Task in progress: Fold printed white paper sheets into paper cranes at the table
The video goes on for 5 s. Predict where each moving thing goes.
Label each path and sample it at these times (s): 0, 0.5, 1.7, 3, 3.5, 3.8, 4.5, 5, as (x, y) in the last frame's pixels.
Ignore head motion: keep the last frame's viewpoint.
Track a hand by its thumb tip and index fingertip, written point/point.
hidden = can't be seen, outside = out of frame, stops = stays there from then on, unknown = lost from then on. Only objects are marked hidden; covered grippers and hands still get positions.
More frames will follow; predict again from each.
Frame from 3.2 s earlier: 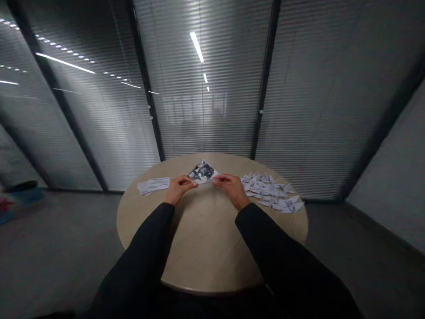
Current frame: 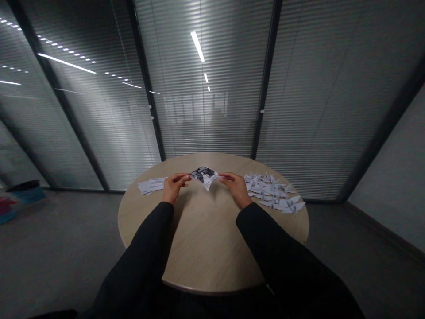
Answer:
printed white origami paper sheet: (205, 176) (205, 177) (206, 178) (204, 193) (206, 191) (206, 191) (208, 184) (204, 189)
left hand: (189, 176)/(189, 174) (187, 175)/(188, 174) (188, 175)/(188, 175) (203, 189)/(206, 189) (200, 187)/(202, 188) (199, 186)/(199, 187) (195, 188)/(191, 170) (200, 190)/(200, 183)
right hand: (218, 178)/(218, 175) (219, 177)/(220, 174) (221, 176)/(222, 174) (210, 188)/(208, 183) (211, 187)/(210, 188) (211, 187)/(210, 188) (216, 183)/(215, 184) (211, 187)/(211, 187)

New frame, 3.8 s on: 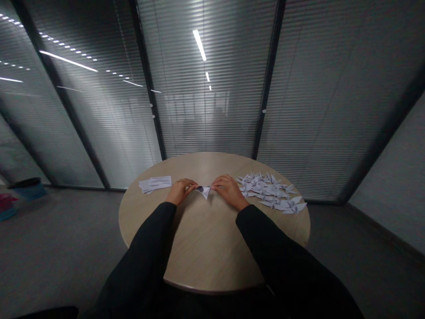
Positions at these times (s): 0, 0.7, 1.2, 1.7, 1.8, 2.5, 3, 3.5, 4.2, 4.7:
printed white origami paper sheet: (205, 191) (208, 184) (204, 189) (204, 193) (206, 193) (209, 192) (205, 194) (206, 198) (198, 196) (205, 182)
left hand: (198, 186)/(199, 187) (195, 188)/(191, 170) (200, 189)/(199, 183) (201, 188)/(199, 187) (201, 188)/(199, 187) (200, 190)/(200, 178) (205, 190)/(203, 186) (205, 191)/(202, 189) (201, 188)/(204, 187) (197, 185)/(196, 171)
right hand: (211, 187)/(210, 188) (216, 183)/(215, 183) (211, 186)/(210, 187) (208, 187)/(206, 186) (212, 181)/(208, 179) (215, 184)/(213, 181) (212, 184)/(211, 181) (208, 190)/(205, 187) (208, 197)/(203, 192) (213, 183)/(212, 179)

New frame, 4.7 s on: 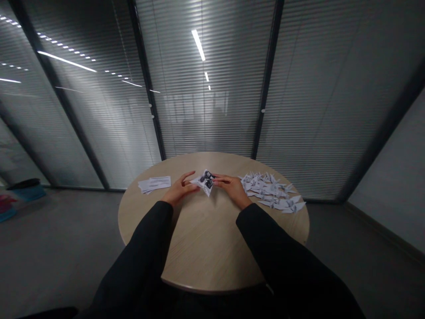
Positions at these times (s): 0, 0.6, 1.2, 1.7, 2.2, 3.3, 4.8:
printed white origami paper sheet: (205, 182) (207, 182) (206, 179) (207, 181) (206, 182) (204, 187) (204, 196)
left hand: (197, 185)/(195, 171) (199, 187)/(200, 184) (196, 186)/(195, 184) (198, 184)/(197, 183) (198, 184)/(196, 183) (201, 186)/(202, 184) (200, 185)/(199, 180)
right hand: (213, 183)/(212, 179) (213, 182)/(213, 180) (215, 181)/(215, 180) (213, 185)/(214, 177) (212, 191)/(208, 187) (210, 186)/(209, 189) (207, 191)/(206, 188)

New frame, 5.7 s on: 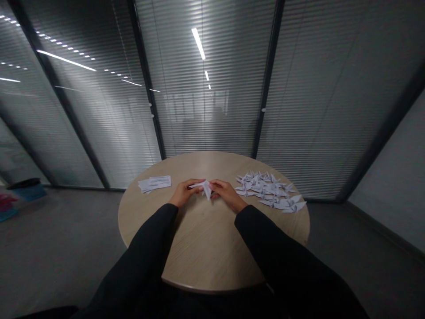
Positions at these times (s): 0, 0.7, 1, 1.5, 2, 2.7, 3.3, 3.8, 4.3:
right hand: (209, 185)/(206, 185) (210, 186)/(209, 180) (211, 185)/(210, 180) (205, 191)/(204, 188) (206, 191)/(208, 192) (207, 189)/(207, 188) (206, 191)/(208, 191) (206, 190)/(208, 195) (205, 193)/(204, 196)

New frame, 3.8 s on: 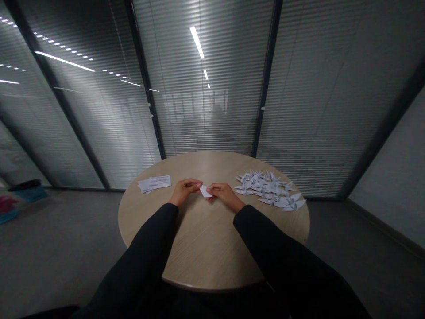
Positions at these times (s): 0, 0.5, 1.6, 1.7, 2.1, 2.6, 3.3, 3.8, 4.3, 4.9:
left hand: (202, 185)/(202, 183) (203, 185)/(204, 182) (203, 187)/(202, 187) (204, 187)/(201, 188) (206, 190)/(203, 191) (206, 189)/(203, 190) (206, 187)/(205, 192) (206, 187)/(204, 189) (205, 187)/(203, 190) (208, 193)/(203, 194)

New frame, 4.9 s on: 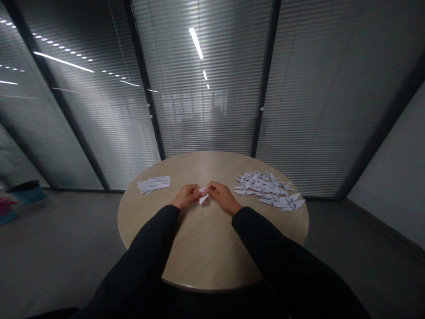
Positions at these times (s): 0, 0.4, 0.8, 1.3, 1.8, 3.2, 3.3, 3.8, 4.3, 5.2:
printed white origami paper sheet: (203, 197) (204, 197) (206, 194) (207, 189) (206, 187) (200, 192) (199, 193) (199, 193) (203, 198) (203, 195)
left hand: (207, 194)/(202, 194) (208, 196)/(203, 196) (209, 199)/(204, 200) (209, 194)/(203, 200) (207, 193)/(201, 198) (202, 185)/(202, 192) (202, 185)/(201, 193) (202, 186)/(203, 192) (207, 191)/(209, 191) (210, 197)/(210, 198)
right hand: (205, 189)/(207, 194) (205, 190)/(207, 191) (208, 187)/(209, 189) (210, 183)/(210, 185) (209, 184)/(210, 186) (200, 198)/(202, 183) (198, 205)/(199, 185) (198, 204)/(199, 188) (205, 187)/(205, 192) (209, 183)/(209, 189)

